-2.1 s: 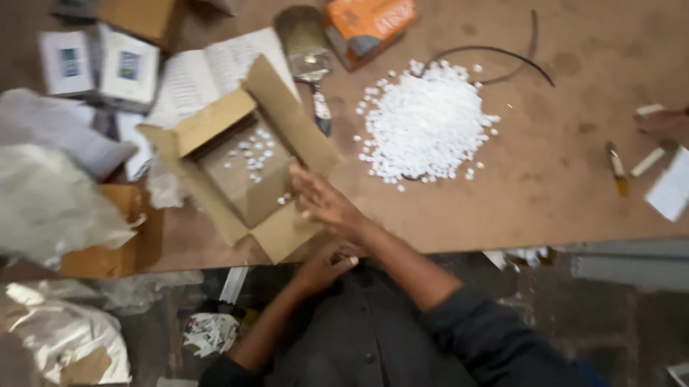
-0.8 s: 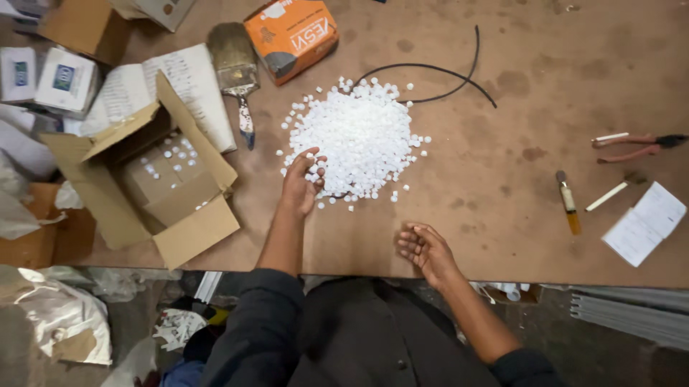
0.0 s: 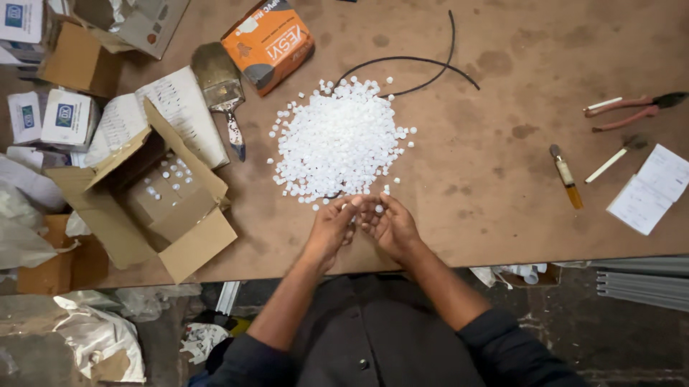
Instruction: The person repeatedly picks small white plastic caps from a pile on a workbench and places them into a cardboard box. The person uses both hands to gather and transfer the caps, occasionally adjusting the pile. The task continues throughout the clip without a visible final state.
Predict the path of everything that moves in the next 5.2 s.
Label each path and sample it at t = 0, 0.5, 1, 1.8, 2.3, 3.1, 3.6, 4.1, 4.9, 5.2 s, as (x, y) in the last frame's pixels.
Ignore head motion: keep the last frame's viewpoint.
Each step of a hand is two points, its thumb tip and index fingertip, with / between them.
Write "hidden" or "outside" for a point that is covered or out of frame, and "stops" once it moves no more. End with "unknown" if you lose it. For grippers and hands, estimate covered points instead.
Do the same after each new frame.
handful of white plastic caps: (364, 214) (369, 216) (369, 230) (363, 237) (356, 236) (366, 237) (363, 237) (362, 240) (365, 249) (367, 251)
left hand: (360, 201)/(369, 200) (369, 210)/(379, 206) (367, 224)/(373, 223) (359, 224)/(359, 228) (344, 219)/(355, 230) (362, 237)/(370, 232) (349, 226)/(358, 234) (349, 227)/(359, 238) (371, 239)/(368, 241) (368, 238)/(364, 235)
right hand: (384, 194)/(370, 200) (383, 200)/(368, 205) (375, 211)/(355, 219) (364, 219)/(355, 225) (366, 216)/(353, 224) (367, 215)/(354, 222) (364, 218)/(354, 229) (360, 221)/(357, 235) (361, 224)/(351, 234) (364, 222)/(352, 230)

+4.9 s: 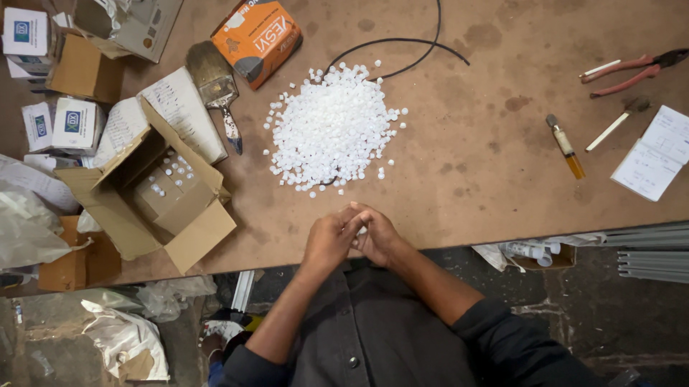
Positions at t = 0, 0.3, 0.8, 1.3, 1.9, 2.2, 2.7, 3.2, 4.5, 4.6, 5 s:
handful of white plastic caps: (361, 229) (362, 230) (355, 224) (330, 225) (330, 245) (354, 267) (368, 285) (364, 259) (355, 208) (357, 211) (359, 215)
handful of white plastic caps: hidden hidden hidden hidden hidden hidden hidden (286, 155) (327, 220) (325, 223) (337, 215)
left hand: (363, 216)/(362, 220) (360, 215)/(357, 214) (343, 212)/(348, 210) (310, 222)/(316, 206) (295, 183)/(277, 163) (312, 161)/(275, 132) (304, 136)/(293, 128) (275, 130)/(290, 133) (327, 188)/(342, 195) (326, 192)/(343, 199) (354, 205)/(363, 198)
right hand: (356, 205)/(347, 216) (360, 204)/(348, 212) (354, 204)/(343, 213) (332, 204)/(320, 213) (333, 224)/(325, 236) (361, 247)/(351, 258) (377, 264)/(367, 275) (371, 236)/(362, 246) (353, 187)/(340, 195) (353, 186)/(344, 199) (356, 187)/(342, 203)

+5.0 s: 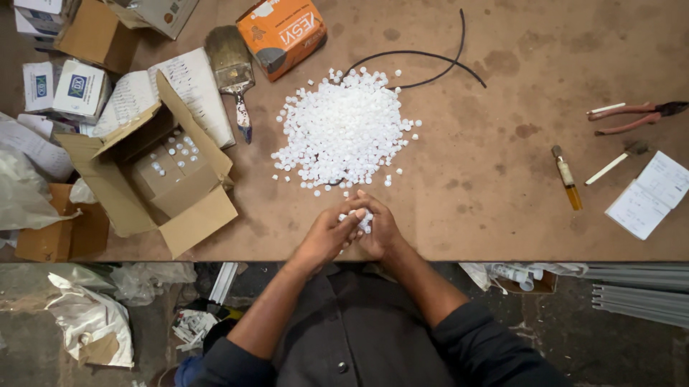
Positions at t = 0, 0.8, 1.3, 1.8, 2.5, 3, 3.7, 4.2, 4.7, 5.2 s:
handful of white plastic caps: (364, 220) (361, 223) (380, 227) (368, 235) (374, 233) (374, 238) (364, 202) (360, 198) (360, 214) (360, 224)
handful of white plastic caps: (342, 218) (331, 214) (329, 245) hidden hidden hidden hidden (326, 209) (337, 203) (329, 211)
left hand: (362, 210)/(370, 204) (346, 201)/(355, 211) (334, 225)/(346, 228) (351, 228)/(363, 227) (365, 220)/(374, 217) (364, 225)/(374, 226) (372, 213)/(366, 202) (315, 185)/(323, 178) (345, 205)/(347, 184) (356, 218)/(362, 210)
right hand: (363, 193)/(347, 207) (363, 198)/(352, 210) (383, 204)/(372, 213) (367, 211)/(363, 224) (371, 206)/(359, 218) (372, 211)/(359, 218) (363, 181)/(346, 186) (358, 177)/(340, 183) (364, 189)/(350, 191) (357, 195)/(343, 204)

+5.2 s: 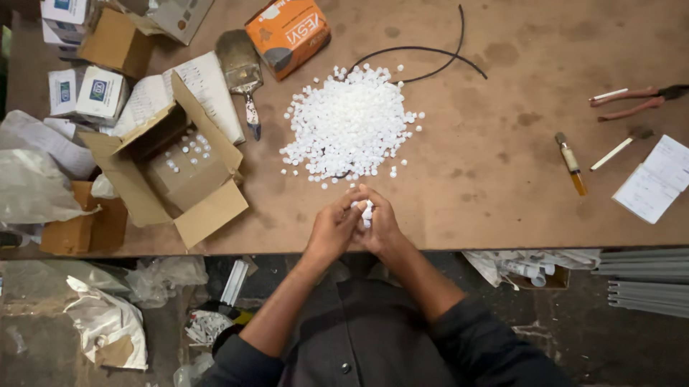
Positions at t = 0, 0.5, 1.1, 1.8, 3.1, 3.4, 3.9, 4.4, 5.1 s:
handful of white plastic caps: (366, 213) (358, 209) (358, 205) (303, 191) (189, 155) stops
handful of white plastic caps: hidden hidden hidden hidden hidden hidden hidden (347, 152) (368, 190)
left hand: (362, 205)/(368, 199) (328, 199)/(340, 192) (349, 209)/(357, 179) (278, 250)/(278, 245) (337, 198)/(338, 180) (367, 124)/(354, 100) (369, 102)/(355, 93) (335, 128)/(345, 133) (384, 189)/(373, 180)
right hand: (363, 185)/(349, 194) (357, 187)/(346, 196) (356, 180)/(345, 185) (295, 169)/(288, 179) (384, 229)/(381, 232) (416, 250)/(413, 252) (478, 246)/(476, 244) (404, 185)/(401, 189) (384, 166)/(370, 172)

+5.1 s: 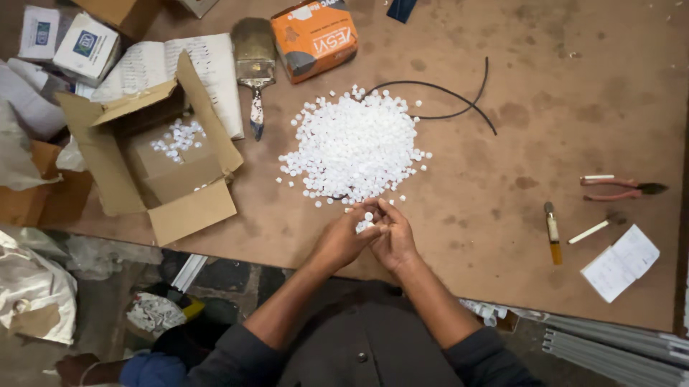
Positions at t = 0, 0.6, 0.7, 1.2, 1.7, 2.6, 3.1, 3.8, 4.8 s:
handful of white plastic caps: (365, 224) (356, 229) (358, 233) (352, 241) (350, 233) (355, 226) (349, 230) (361, 230) (365, 240)
left hand: (382, 228)/(371, 213) (380, 230)/(376, 219) (377, 237)/(369, 223) (357, 227)/(367, 230) (371, 237)/(371, 229) (373, 226)/(377, 213) (346, 208)/(356, 219) (370, 225)/(376, 220) (368, 229)/(375, 234)
right hand: (383, 202)/(369, 204) (384, 212)/(372, 215) (382, 215)/(369, 218) (375, 219)/(363, 226) (371, 214)/(353, 217) (376, 212)/(362, 213) (379, 212)/(365, 215) (374, 212)/(359, 215) (372, 215)/(355, 224)

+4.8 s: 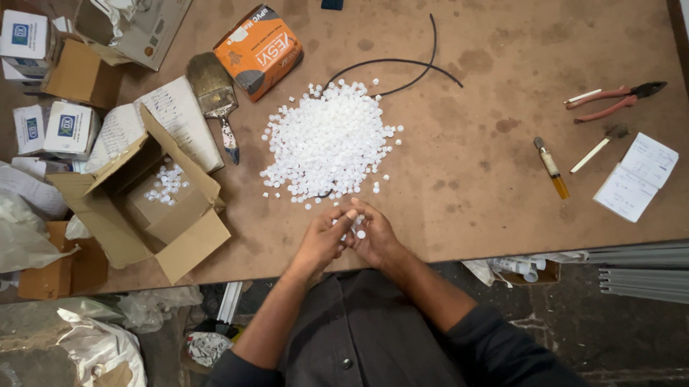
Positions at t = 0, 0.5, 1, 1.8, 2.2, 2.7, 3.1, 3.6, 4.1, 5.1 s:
handful of white plastic caps: (354, 226) (358, 233) (345, 233) (343, 235) (358, 230) (356, 227) (350, 231) (350, 231) (363, 232) (355, 228)
left hand: (351, 214)/(360, 217) (358, 214)/(365, 220) (338, 213)/(352, 222) (325, 224)/(338, 219) (349, 213)/(358, 218) (361, 217)/(366, 209) (339, 215)/(353, 219) (325, 211)/(339, 211) (359, 209)/(368, 225) (346, 205)/(351, 216)

